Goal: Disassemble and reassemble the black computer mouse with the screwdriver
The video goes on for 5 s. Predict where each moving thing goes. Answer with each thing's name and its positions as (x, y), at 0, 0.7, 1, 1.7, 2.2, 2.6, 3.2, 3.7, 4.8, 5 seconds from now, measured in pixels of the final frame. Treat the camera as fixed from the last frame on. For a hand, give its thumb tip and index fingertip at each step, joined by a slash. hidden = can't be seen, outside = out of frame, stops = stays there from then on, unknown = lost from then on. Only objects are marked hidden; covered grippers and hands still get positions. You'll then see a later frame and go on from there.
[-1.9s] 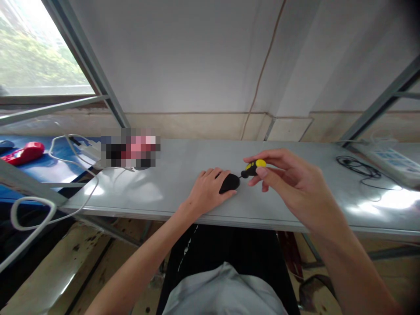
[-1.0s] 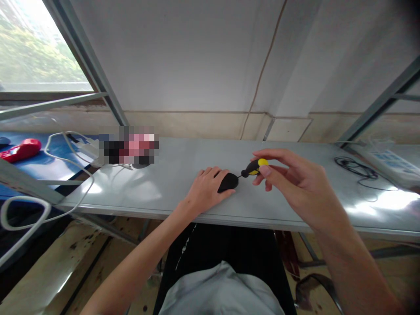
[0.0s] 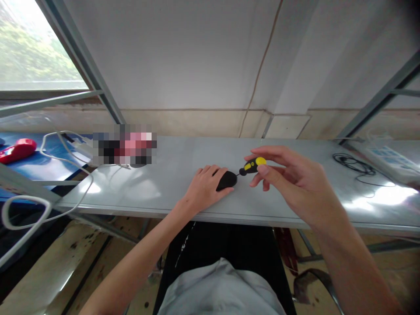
right hand: (255, 165)/(249, 154) (255, 167)/(246, 160) (258, 163)/(248, 156) (255, 167)/(247, 159) (260, 161)/(250, 158) (253, 168)/(248, 162) (256, 168)/(246, 162) (255, 167)/(250, 160) stops

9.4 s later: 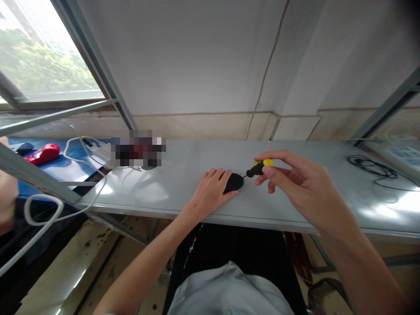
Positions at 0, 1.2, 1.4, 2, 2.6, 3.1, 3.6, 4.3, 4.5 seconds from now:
right hand: (260, 168)/(254, 160) (260, 168)/(253, 160) (261, 168)/(255, 150) (263, 165)/(256, 160) (258, 171)/(253, 159) (265, 165)/(255, 159) (258, 169)/(254, 158) (261, 170)/(259, 158) (260, 171)/(261, 163)

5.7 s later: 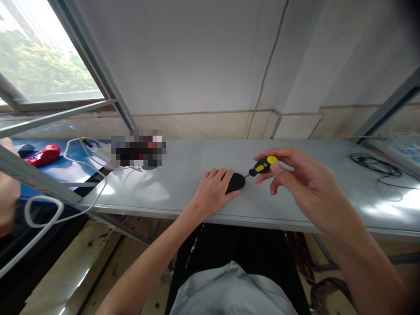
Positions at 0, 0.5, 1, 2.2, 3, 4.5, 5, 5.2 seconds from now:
right hand: (268, 163)/(259, 157) (261, 171)/(255, 160) (268, 165)/(258, 159) (263, 169)/(255, 159) (263, 169)/(257, 159) (262, 168)/(259, 158) (264, 167)/(258, 156) (268, 163)/(259, 156)

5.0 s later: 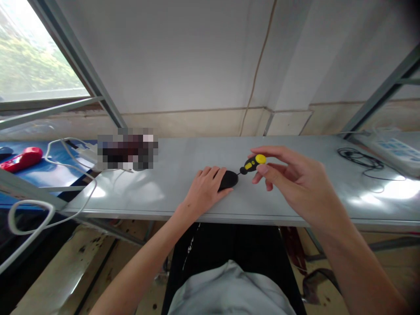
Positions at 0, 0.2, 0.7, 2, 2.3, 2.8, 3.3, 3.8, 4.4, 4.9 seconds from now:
right hand: (254, 165)/(248, 154) (258, 161)/(250, 154) (257, 162)/(257, 149) (255, 165)/(251, 151) (255, 163)/(254, 154) (256, 164)/(251, 152) (250, 172)/(251, 153) (251, 168)/(248, 156) (247, 174)/(257, 160) (252, 170)/(247, 159)

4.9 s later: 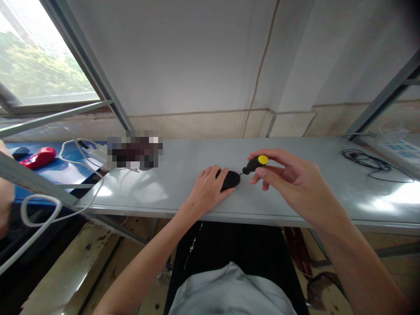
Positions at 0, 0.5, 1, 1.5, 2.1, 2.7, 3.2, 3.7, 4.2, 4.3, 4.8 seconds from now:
black and yellow screwdriver: (254, 164) (255, 164) (256, 163) (256, 163) (256, 162) (256, 161) (262, 158) (262, 155) (264, 156) (263, 157) (263, 163)
left hand: (233, 189)/(229, 172) (233, 188)/(229, 172) (233, 189)/(228, 171) (233, 189)/(229, 171) (234, 189)/(229, 171) (233, 189)/(229, 170) (234, 188)/(228, 169) (235, 185)/(230, 168) (229, 177)/(229, 174) stops
right hand: (253, 169)/(249, 158) (256, 166)/(250, 154) (256, 166)/(251, 153) (253, 170)/(256, 152) (257, 164)/(252, 151) (257, 164)/(252, 148) (265, 159)/(262, 144) (265, 156)/(264, 143) (269, 156)/(268, 144) (268, 156)/(268, 144) (270, 165)/(268, 156)

